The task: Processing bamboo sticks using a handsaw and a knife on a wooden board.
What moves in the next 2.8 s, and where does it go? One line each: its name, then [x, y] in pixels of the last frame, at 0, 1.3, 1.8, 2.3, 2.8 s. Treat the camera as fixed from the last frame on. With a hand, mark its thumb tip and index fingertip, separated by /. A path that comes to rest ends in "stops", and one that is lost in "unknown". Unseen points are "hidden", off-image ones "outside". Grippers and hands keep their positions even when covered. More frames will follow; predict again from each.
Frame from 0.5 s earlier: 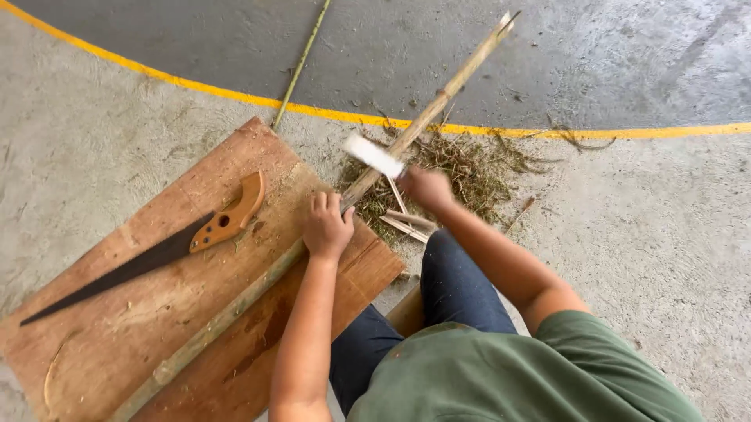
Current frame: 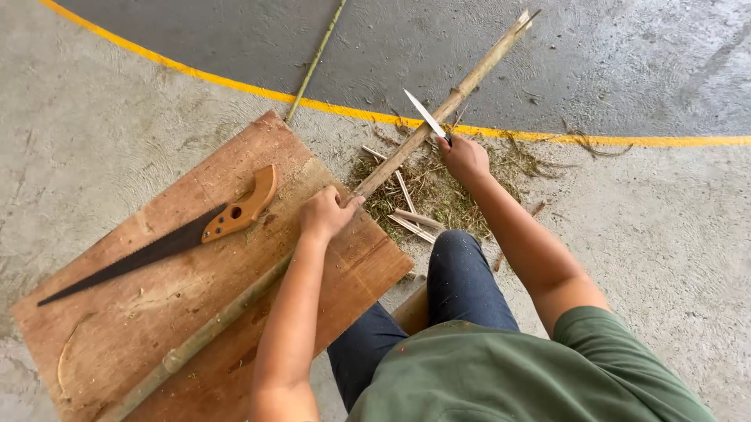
knife with silver blade: [431, 121] [437, 105] [432, 104] [382, 163] [373, 195]
left hand: [359, 195]/[337, 207] [361, 200]/[346, 194] [361, 199]/[347, 193] [360, 199]/[345, 192] [357, 209]/[342, 202]
right hand: [438, 137]/[452, 152] [443, 148]/[447, 154] [445, 136]/[448, 131] [423, 165]/[428, 163] [408, 186]/[416, 188]

